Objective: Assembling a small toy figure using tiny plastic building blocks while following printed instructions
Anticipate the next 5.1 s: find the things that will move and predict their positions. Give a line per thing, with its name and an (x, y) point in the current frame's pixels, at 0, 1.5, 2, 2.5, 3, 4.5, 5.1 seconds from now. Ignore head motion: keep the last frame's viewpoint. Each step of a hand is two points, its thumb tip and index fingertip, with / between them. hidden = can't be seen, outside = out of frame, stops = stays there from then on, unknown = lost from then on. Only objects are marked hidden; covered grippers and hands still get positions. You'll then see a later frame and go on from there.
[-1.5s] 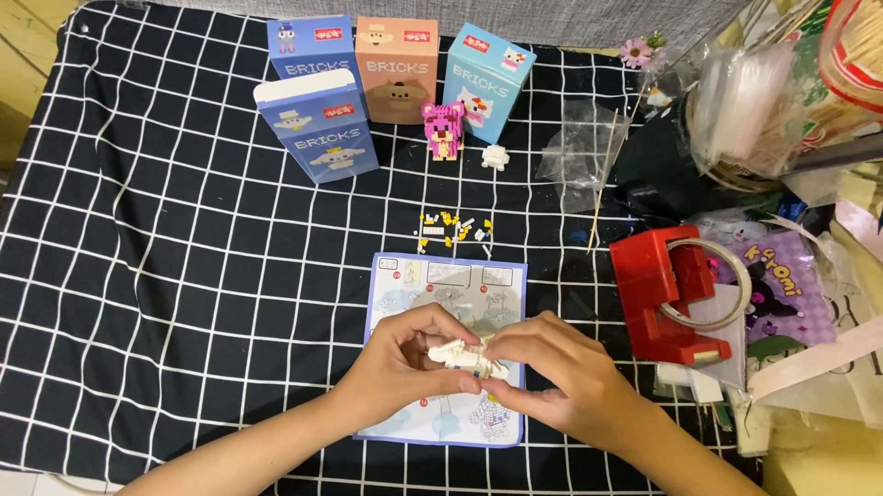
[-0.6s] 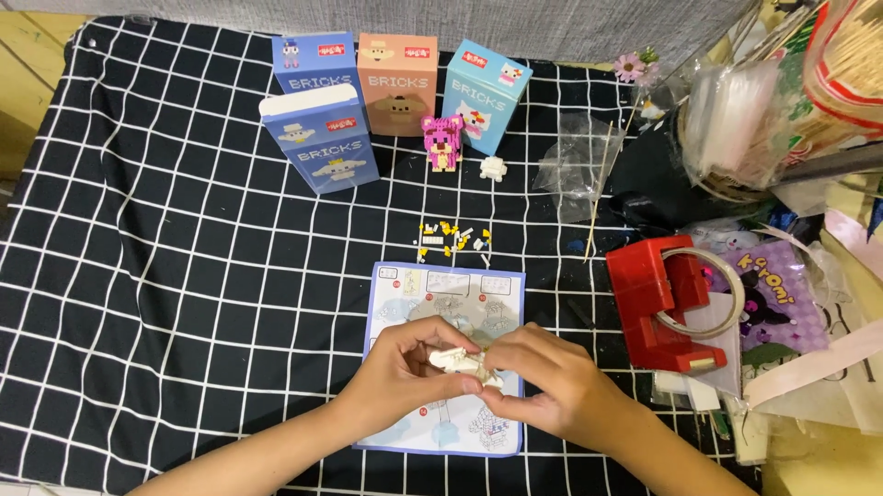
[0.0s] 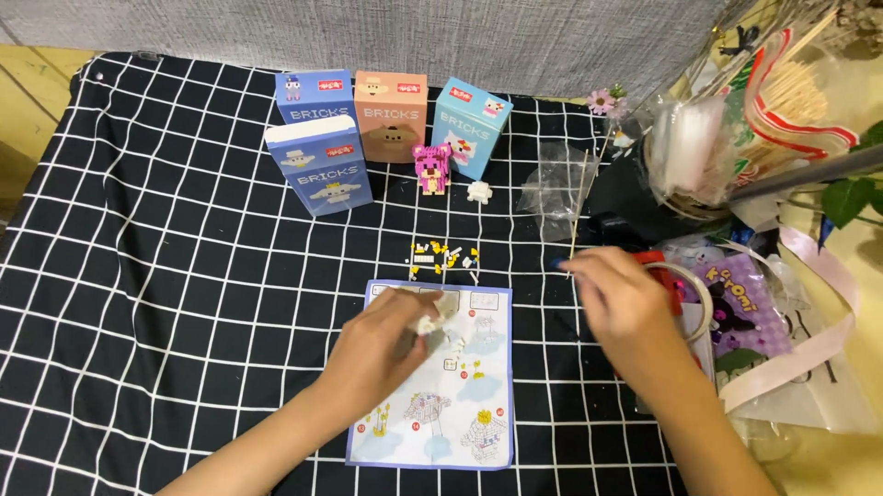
white brick figure: (429, 325) (421, 317) (416, 305) (415, 308) (412, 308) (442, 357) (440, 372)
small black brick separator tool: hidden hidden hidden hidden hidden (493, 337) (477, 362)
left hand: (433, 339)/(433, 326) (424, 335)/(429, 318) (415, 323)/(420, 308) (416, 324)/(420, 309) (415, 323)/(420, 310) (438, 373)/(445, 349) (438, 401)/(445, 359)
right hand: (581, 284)/(561, 266) (450, 320)/(441, 315) (450, 310)/(438, 305) (438, 307)/(429, 304) (435, 307)/(428, 301) (496, 353)/(488, 343) (495, 373)/(484, 362)

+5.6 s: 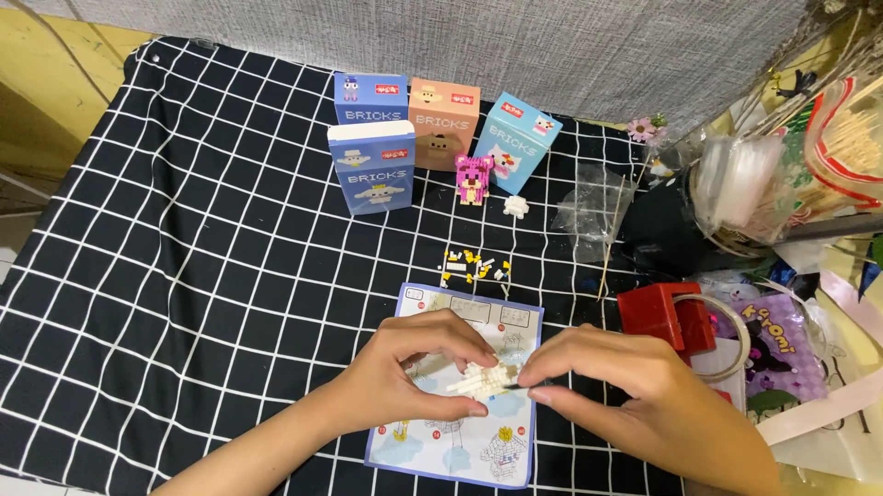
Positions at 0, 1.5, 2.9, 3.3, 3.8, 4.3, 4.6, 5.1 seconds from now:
white brick figure: (481, 380) (463, 325) (453, 312) (460, 308) (462, 315) (458, 311) stops
small black brick separator tool: (516, 386) (484, 330) (472, 309) (485, 294) (484, 315) (481, 312) (480, 311) hidden
left hand: (485, 416)/(493, 368) (469, 343)/(484, 289) (461, 321)/(475, 297) (469, 326)/(477, 290) (475, 342)/(474, 311) (475, 337)/(467, 306) stops
right hand: (536, 401)/(519, 390) (498, 326)/(480, 325) (481, 306)/(464, 305) (493, 295)/(479, 290) (480, 331)/(473, 313) (476, 324)/(464, 307) stops

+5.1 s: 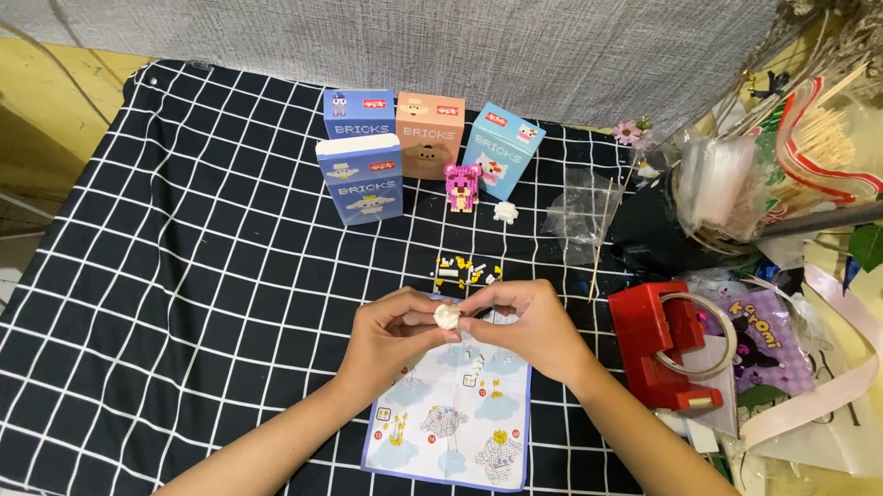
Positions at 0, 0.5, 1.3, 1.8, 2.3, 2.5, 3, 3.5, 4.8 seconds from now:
white brick figure: (447, 316) (446, 312) (439, 327) (441, 353) (444, 345) (443, 341) (448, 351) stops
small black brick separator tool: hidden hidden (480, 319) hidden hidden hidden (469, 350) hidden hidden
left hand: (464, 340)/(454, 307) (460, 335)/(451, 305) (459, 354)/(447, 307) (458, 390)/(455, 322) (461, 371)/(463, 321) (460, 366)/(462, 322) (467, 376)/(478, 348) (460, 373)/(465, 348) (462, 381)/(463, 355)
right hand: (463, 327)/(453, 309) (463, 321)/(453, 306) (487, 322)/(487, 323) (486, 380)/(463, 353) (474, 367)/(464, 348) (476, 365)/(461, 341) (473, 362)/(466, 348) (467, 353)/(463, 347) (470, 362)/(465, 356)

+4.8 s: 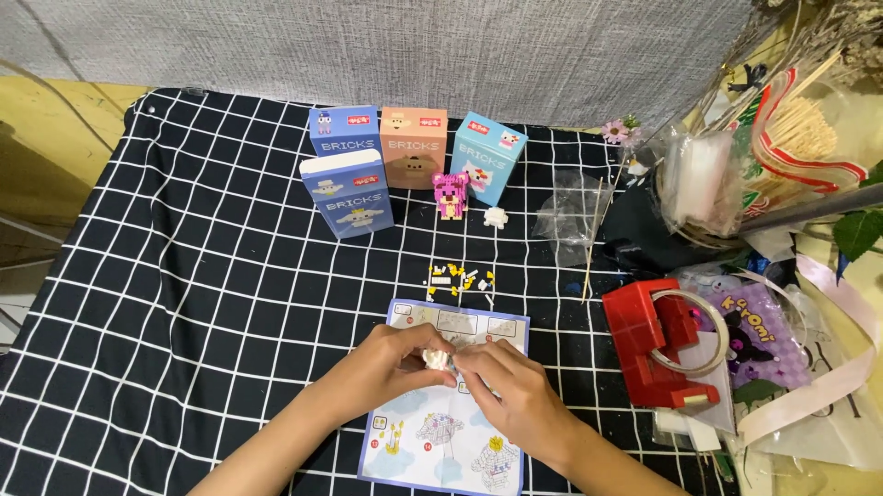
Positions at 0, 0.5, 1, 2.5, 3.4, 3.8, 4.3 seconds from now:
white brick figure: (437, 360) (439, 340) (447, 341) (385, 292) (426, 326) (431, 350) (431, 349)
small black brick separator tool: hidden hidden (470, 340) (496, 329) hidden hidden hidden
left hand: (454, 387)/(455, 361) (451, 362)/(454, 329) (453, 361)/(459, 315) (401, 307)/(395, 280) (428, 347)/(424, 307) (440, 376)/(440, 330) (434, 374)/(439, 326)
right hand: (461, 368)/(456, 362) (457, 358)/(458, 353) (462, 355)/(463, 354) (495, 338)/(493, 331) (464, 363)/(461, 359) (451, 356)/(447, 354) (448, 355)/(445, 351)

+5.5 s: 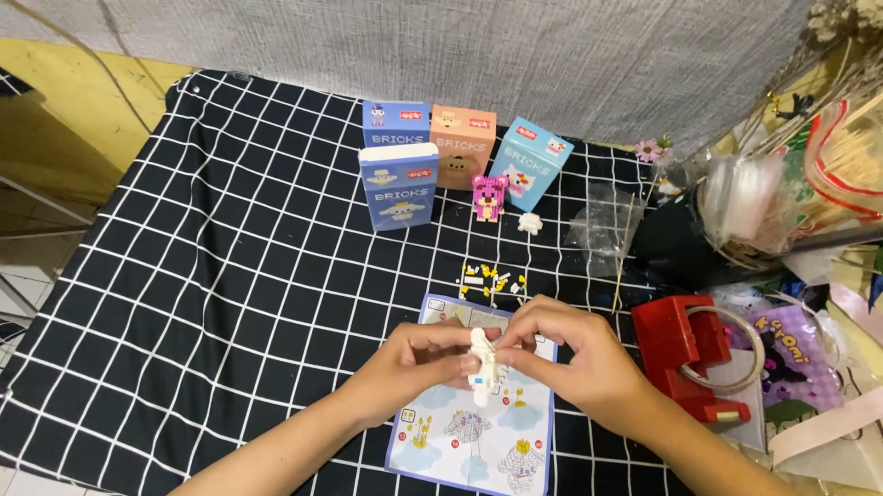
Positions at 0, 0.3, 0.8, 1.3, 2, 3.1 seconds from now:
white brick figure: (481, 366) (486, 393) (489, 420) (493, 411) stops
left hand: (475, 363)/(496, 339) (480, 388)/(503, 372) (482, 428)/(503, 402) (490, 413)/(511, 393) stops
right hand: (499, 356)/(496, 351) (503, 395)/(502, 382) (507, 428)/(505, 417) (511, 418)/(511, 406) (511, 420)/(511, 396) (511, 423)/(514, 410)

